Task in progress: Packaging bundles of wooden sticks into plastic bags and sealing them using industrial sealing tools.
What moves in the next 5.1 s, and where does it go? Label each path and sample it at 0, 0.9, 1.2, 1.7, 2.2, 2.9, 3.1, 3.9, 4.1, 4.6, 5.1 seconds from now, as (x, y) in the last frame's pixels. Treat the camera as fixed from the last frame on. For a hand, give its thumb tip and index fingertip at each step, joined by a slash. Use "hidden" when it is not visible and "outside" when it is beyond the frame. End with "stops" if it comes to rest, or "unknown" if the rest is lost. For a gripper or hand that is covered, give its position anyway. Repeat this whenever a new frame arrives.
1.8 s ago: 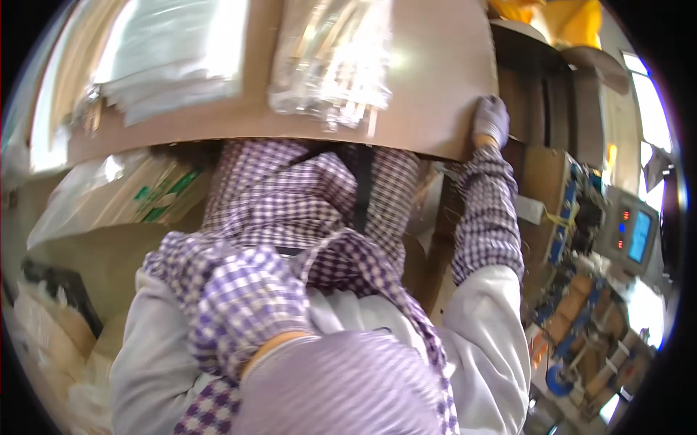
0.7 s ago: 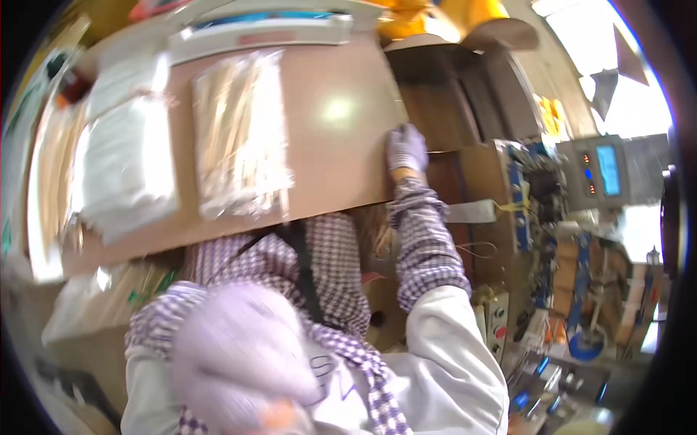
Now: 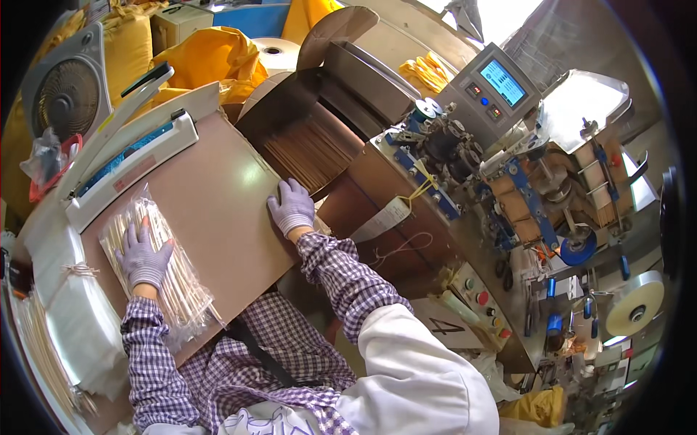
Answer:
clear plastic bag of sticks: (161, 270) (161, 270) (161, 270) (161, 270) (156, 270) (191, 324) (191, 326) (136, 225) (98, 228) (132, 238) (151, 205)
bundle of wooden sticks: (308, 152) (298, 161) (276, 169) (242, 308) (225, 370) (218, 354) (206, 351) hidden hidden hidden hidden
left hand: (167, 245)/(143, 219) (266, 170)/(245, 158) (267, 143)/(236, 140) (240, 311)/(254, 278) (191, 341)/(167, 323) (246, 398)/(242, 393) (257, 399)/(258, 386) (46, 205)/(47, 204) (26, 237)/(19, 218) (128, 286)/(73, 219) (124, 187)/(133, 183)
right hand: (273, 197)/(284, 182) (306, 134)/(325, 121) (270, 146)/(267, 148) (230, 258)/(217, 191) (201, 309)/(194, 312) (277, 385)/(263, 358) (252, 346)/(241, 333) (149, 117)/(152, 111) (98, 136)/(86, 134) (122, 114)/(114, 120) (152, 63)/(152, 39)

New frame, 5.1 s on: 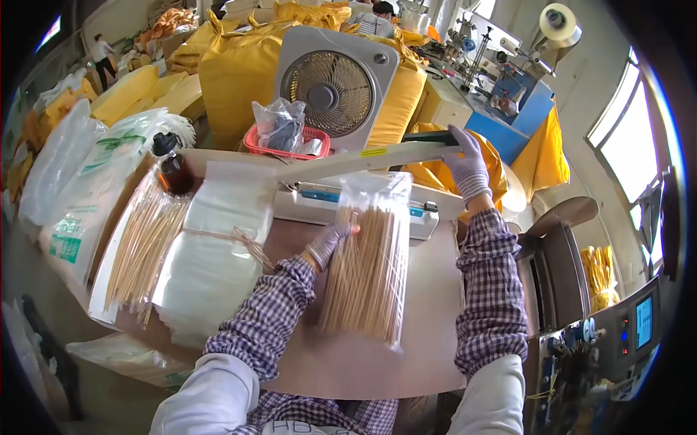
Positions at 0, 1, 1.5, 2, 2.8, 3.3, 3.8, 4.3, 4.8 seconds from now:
clear plastic bag of sticks: (367, 264) (372, 280) (372, 280) (281, 321) (113, 346) (121, 363) hidden hidden hidden
bundle of wooden sticks: hidden hidden hidden hidden hidden hidden hidden (492, 314) (460, 313)
heat sealer lever arm: (368, 159) (367, 173) (380, 172) (369, 163) stops
large plastic sack with green print: (136, 359) (136, 359) (147, 370) (143, 371) (131, 378) (142, 371) (156, 356) (130, 364) (130, 364)
left hand: (357, 231)/(363, 232) (275, 356)/(266, 337) (92, 357)/(97, 367) (100, 358)/(96, 355) (92, 372)/(104, 382) (80, 370)/(90, 383) (79, 340)/(87, 343) (349, 318)/(347, 307) (467, 295)/(448, 274)
right hand: (444, 150)/(452, 126) (433, 198)/(438, 171) (433, 199)/(449, 172) (315, 324)/(308, 317) (135, 353)/(130, 334) (136, 360)/(124, 342) (402, 373)/(402, 362) (429, 298)/(449, 270) (475, 296)/(482, 298)

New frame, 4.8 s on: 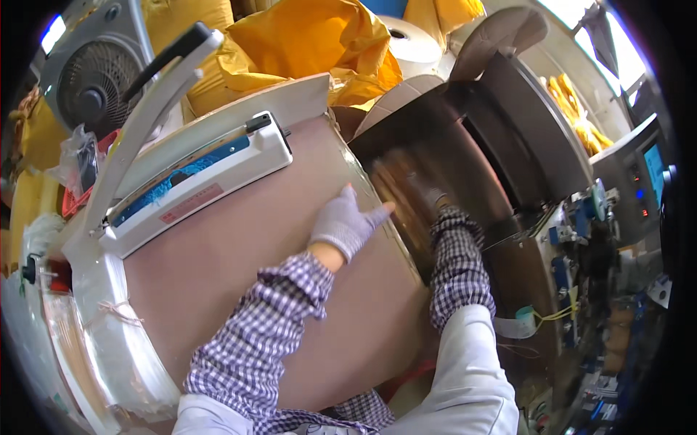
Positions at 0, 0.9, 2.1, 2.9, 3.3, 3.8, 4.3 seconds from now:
bundle of wooden sticks: (405, 207) outside outside outside outside (190, 371) (190, 367)
clear plastic bag of sticks: hidden hidden (133, 395) outside (194, 423) (203, 355) (204, 352)
left hand: (386, 209)/(346, 188) outside/(272, 430) (193, 427)/(176, 406) outside outside (228, 401)/(229, 392) (231, 403)/(227, 394)
right hand: (411, 184)/(422, 179) outside (188, 422)/(195, 415) outside/(192, 416) outside/(224, 414) (239, 402)/(228, 383) (240, 403)/(230, 387)

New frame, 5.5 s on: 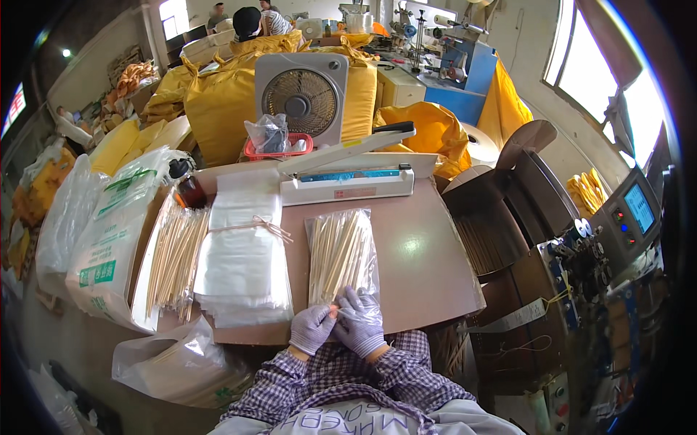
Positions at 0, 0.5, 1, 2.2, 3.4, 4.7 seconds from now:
clear plastic bag of sticks: (343, 264) (343, 264) (343, 264) (337, 264) (336, 254) (332, 254)
right hand: (337, 322)/(340, 304) (337, 322)/(339, 306) (337, 323)/(339, 306) (333, 313)/(335, 295) (338, 306)/(342, 282) (328, 301)/(336, 276)

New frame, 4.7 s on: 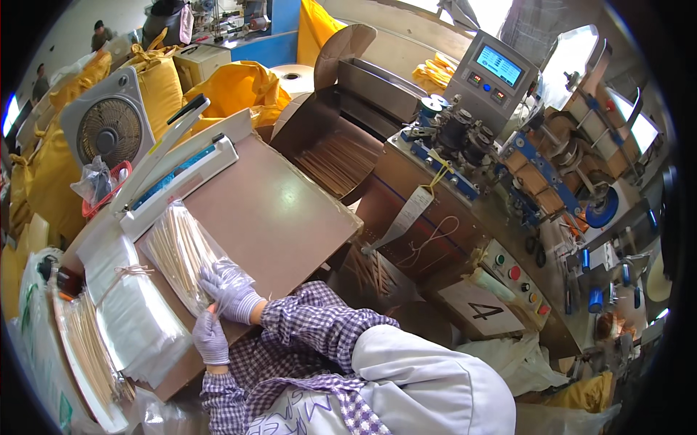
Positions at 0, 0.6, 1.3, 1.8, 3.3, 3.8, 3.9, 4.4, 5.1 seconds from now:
bundle of wooden sticks: (183, 256) (183, 256) (183, 256) (183, 256) (179, 269) hidden hidden hidden hidden
clear plastic bag of sticks: (190, 261) (188, 260) (183, 248) (183, 248) (184, 276) (234, 319) (239, 329) (185, 241) (191, 250)
bundle of wooden sticks: (338, 165) (338, 165) (326, 170) (306, 166) (258, 350) (254, 340) (252, 340) hidden hidden
left hand: (213, 315)/(212, 306) (213, 316)/(212, 307) (310, 193)/(297, 182) (307, 149)/(282, 153) (211, 300)/(214, 295) (284, 388)/(283, 379) (290, 390)/(293, 382) (122, 242)/(119, 239) (96, 235)/(104, 224)
right hand: (211, 306)/(203, 279) (224, 314)/(216, 288) (316, 160)/(326, 144) (300, 155)/(294, 159) (226, 298)/(215, 298) (327, 363)/(319, 354) (321, 366)/(318, 346) (190, 200)/(198, 200) (185, 165)/(178, 167)

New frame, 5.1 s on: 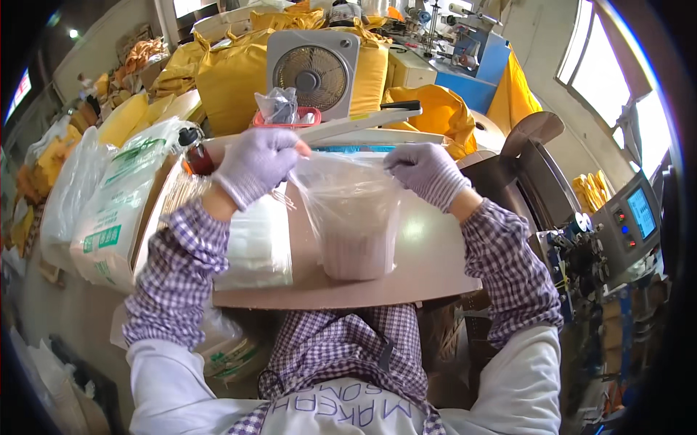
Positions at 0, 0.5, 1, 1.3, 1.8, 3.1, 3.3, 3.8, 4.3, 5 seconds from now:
clear plastic bag of sticks: (354, 220) (371, 207) (365, 207) (366, 206) (351, 201) (259, 249) (135, 221) (155, 305) (198, 343) (219, 351)
heat sealer lever arm: (357, 122) (356, 127) (343, 144) (347, 143) (335, 139) (319, 124) stops
large plastic sack with green print: (223, 346) (223, 346) (223, 346) (223, 346) hidden (157, 360) (183, 342) (195, 352) (200, 345) (232, 356)
left hand: (291, 152)/(301, 149) (352, 185)/(356, 176) (343, 169)/(348, 172) (320, 196)/(326, 196) (299, 207)/(310, 206) (163, 325)/(144, 312) (126, 335)/(123, 327) (127, 345)/(116, 344) (145, 356)/(151, 369) (140, 353)/(143, 360)
right hand: (401, 156)/(393, 152) (424, 110)/(424, 96) (401, 152)/(400, 126) (398, 153)/(397, 127) (386, 151)/(390, 124) (269, 271)/(259, 257) (135, 263)/(134, 249) (143, 319)/(136, 293) (190, 340)/(177, 325) (257, 321)/(265, 320)

